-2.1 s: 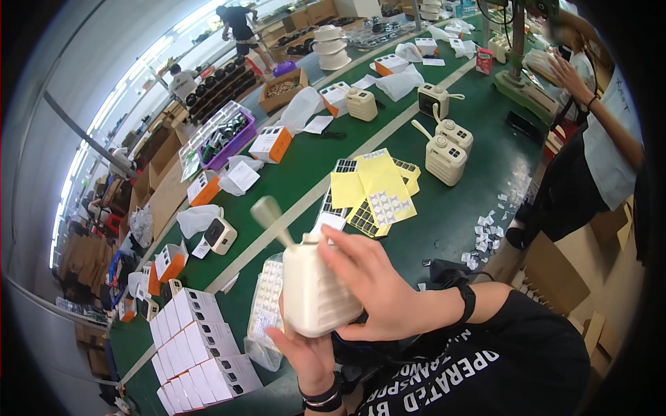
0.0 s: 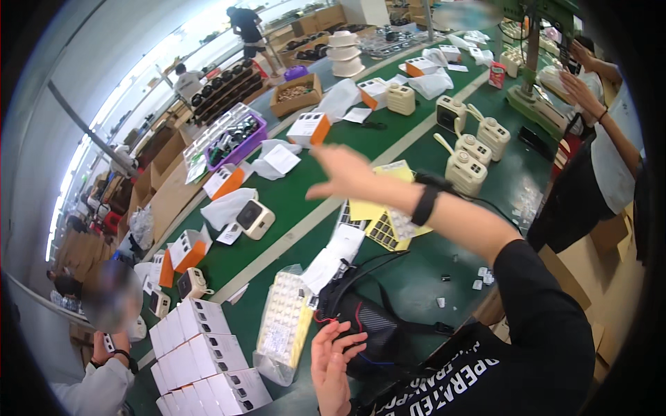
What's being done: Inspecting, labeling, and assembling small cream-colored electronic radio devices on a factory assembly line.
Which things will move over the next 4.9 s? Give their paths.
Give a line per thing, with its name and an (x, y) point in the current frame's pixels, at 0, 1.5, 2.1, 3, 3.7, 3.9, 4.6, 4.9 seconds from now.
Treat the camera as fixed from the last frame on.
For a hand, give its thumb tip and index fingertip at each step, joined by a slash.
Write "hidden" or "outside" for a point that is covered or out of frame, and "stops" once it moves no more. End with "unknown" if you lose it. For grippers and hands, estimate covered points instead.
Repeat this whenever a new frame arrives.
cream portable radio with strap: (254, 218) (357, 362) (352, 351) (348, 342) (349, 355) (346, 353) (366, 351) (372, 364)
left hand: (334, 350)/(333, 326) (379, 399)/(301, 366) (317, 383)/(295, 332) (290, 344)/(327, 317) (279, 375)/(304, 329) (276, 375)/(303, 329) (416, 390)/(286, 364) (406, 402)/(272, 358)
right hand: (321, 188)/(325, 145) (372, 391)/(392, 327) (393, 380)/(372, 302) (379, 380)/(362, 286) (367, 408)/(377, 323) (368, 412)/(378, 321) (398, 371)/(350, 321) (417, 376)/(348, 338)

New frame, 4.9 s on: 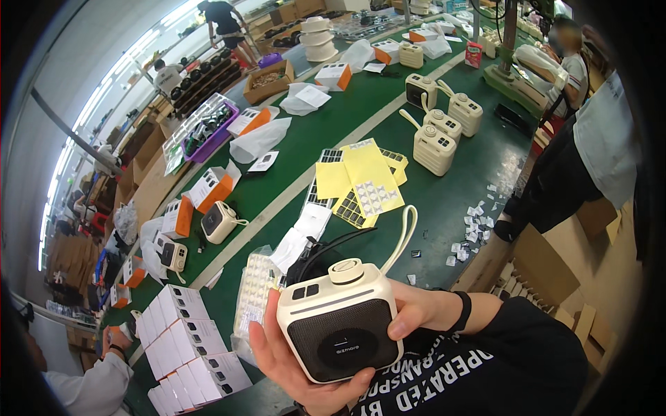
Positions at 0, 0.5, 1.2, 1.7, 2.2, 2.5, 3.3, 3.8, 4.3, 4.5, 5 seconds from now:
cream portable radio with strap: (341, 324) (439, 204) (476, 106) (465, 102) (465, 102) (465, 102) hidden hidden hidden hidden hidden
cream portable radio with strap: (219, 222) (219, 222) (219, 222) (219, 222) (234, 203) (261, 182) (324, 352) (334, 367) (291, 328) (287, 326) (295, 318)
left hand: (379, 368)/(240, 319) (291, 363)/(229, 328) (262, 356)/(235, 342) (273, 351)/(247, 334) (242, 368)/(229, 360) (228, 371)/(225, 359) (351, 380)/(293, 351) (360, 381)/(307, 374) (244, 326)/(276, 298) (247, 321)/(285, 297) (294, 366)/(274, 300)
right hand: (389, 338)/(318, 298) (455, 205)/(432, 182) (477, 117)/(481, 104) (302, 141)/(312, 114) (239, 218)/(248, 177) (248, 194)/(268, 169) (377, 360)/(348, 381) (363, 346)/(360, 380) (331, 363)/(301, 268) (324, 364)/(302, 262) (323, 348)/(288, 293)

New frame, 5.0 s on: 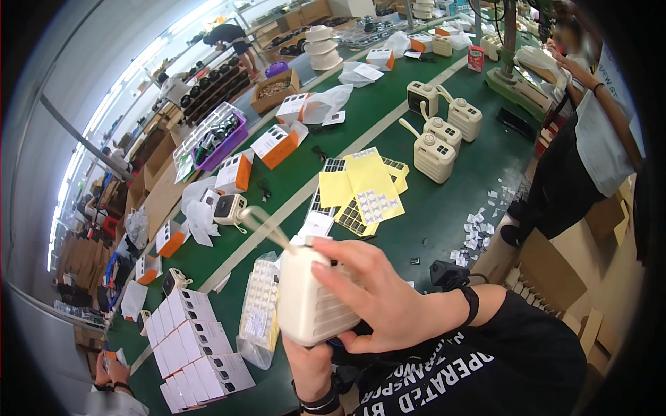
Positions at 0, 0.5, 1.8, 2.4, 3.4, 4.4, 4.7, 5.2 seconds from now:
cream portable radio with strap: (317, 295) (331, 298) (359, 335) (369, 308) (380, 295) (383, 297) (380, 296) (337, 172)
left hand: (316, 343)/(294, 286) (292, 344)/(288, 287) (329, 362)/(304, 282) (357, 359)/(298, 294) (362, 352)/(300, 293) (374, 354)/(301, 298) (372, 349)/(300, 297) (304, 292)/(302, 285)
right hand: (342, 329)/(314, 266) (352, 301)/(331, 270) (364, 367)/(345, 303) (364, 326)/(336, 307) (364, 320)/(335, 301) (370, 323)/(338, 303) (358, 314)/(336, 301) (341, 203)/(344, 174)

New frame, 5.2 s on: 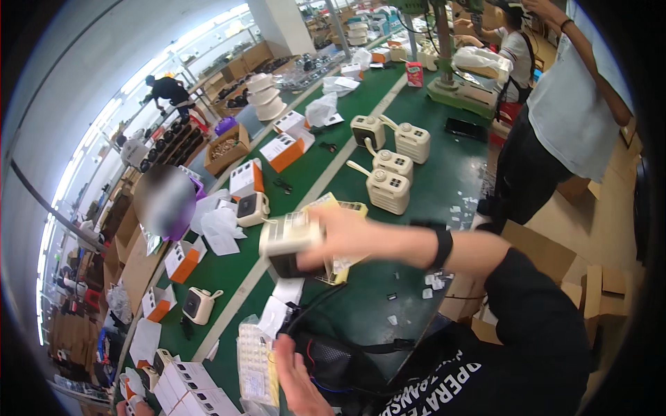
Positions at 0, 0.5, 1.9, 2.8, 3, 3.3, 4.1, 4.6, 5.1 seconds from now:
cream portable radio with strap: (292, 243) (307, 151) (324, 153) stops
cream portable radio with strap: (252, 209) (252, 209) (301, 352) (324, 355) (305, 349) (295, 339) (295, 347) (300, 338) (316, 361)
left hand: (290, 345)/(289, 337) (172, 399)/(171, 395) (311, 397)/(278, 362) (338, 392)/(281, 363) (261, 372)/(266, 340) (262, 351)/(294, 328) (271, 381)/(259, 351) (274, 378)/(275, 338) (299, 395)/(288, 347)
right hand: (304, 265)/(304, 234) (306, 172)/(304, 148) (340, 342)/(302, 320) (346, 375)/(322, 320) (341, 329)/(310, 307) (325, 342)/(304, 296) (338, 366)/(296, 329) (325, 360)/(302, 335) (330, 352)/(306, 315)

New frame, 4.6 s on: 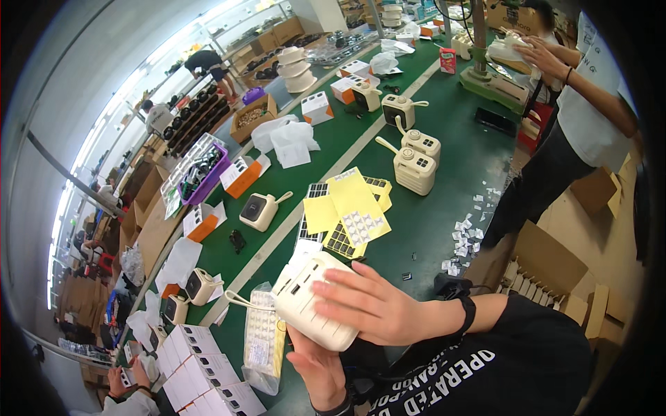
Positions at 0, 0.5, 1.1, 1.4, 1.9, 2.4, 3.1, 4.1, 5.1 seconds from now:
cream portable radio with strap: (321, 302) (360, 320) (358, 311) (342, 314) (299, 235) (315, 142) (321, 122) stops
cream portable radio with strap: (258, 211) (258, 211) (258, 211) (258, 211) (258, 211) (258, 211) (222, 280) (223, 409) (225, 394)
left hand: (290, 345)/(292, 300) (315, 367)/(305, 311) (304, 364)/(302, 316) (327, 364)/(299, 321) (294, 351)/(281, 322) (268, 372)/(263, 352) (252, 386)/(233, 369) (241, 377)/(242, 347) (255, 401)/(255, 349)
right hand: (347, 328)/(328, 295) (359, 316)/(336, 271) (355, 283)/(322, 274) (341, 290)/(319, 283) (302, 222)/(308, 208) (299, 163)/(307, 135) (285, 266)/(254, 242) (323, 385)/(277, 307) (300, 391)/(276, 386)

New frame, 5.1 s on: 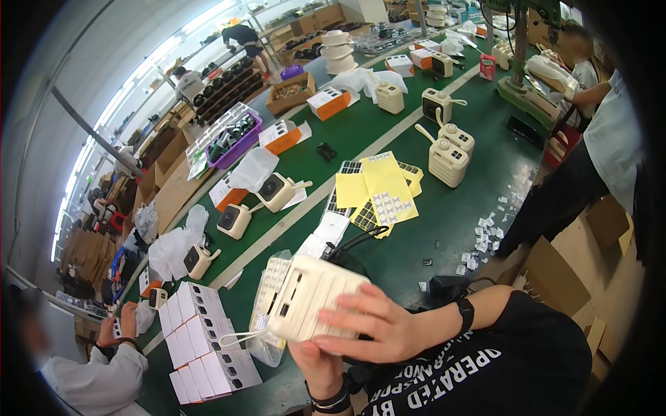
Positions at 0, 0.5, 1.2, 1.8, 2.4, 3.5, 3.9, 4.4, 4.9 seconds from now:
cream portable radio with strap: (317, 302) (340, 319) (347, 316) (301, 208) (335, 123) stops
cream portable radio with strap: (276, 191) (276, 191) (276, 191) (276, 191) (276, 191) (272, 350) (268, 328) (268, 324) (269, 319)
left hand: (298, 351)/(294, 298) (333, 365)/(298, 295) (390, 357)/(293, 303) (309, 325)/(284, 296) (236, 346)/(221, 327) (322, 363)/(271, 341) (232, 332)/(258, 306) (250, 331)/(277, 299) (247, 324)/(277, 294)
right hand: (344, 345)/(326, 332) (339, 315)/(319, 287) (378, 281)/(323, 276) (327, 233)/(325, 198) (305, 166)/(319, 131) (340, 343)/(308, 357) (326, 349)/(297, 260) (307, 361)/(287, 269) (303, 358)/(287, 270)

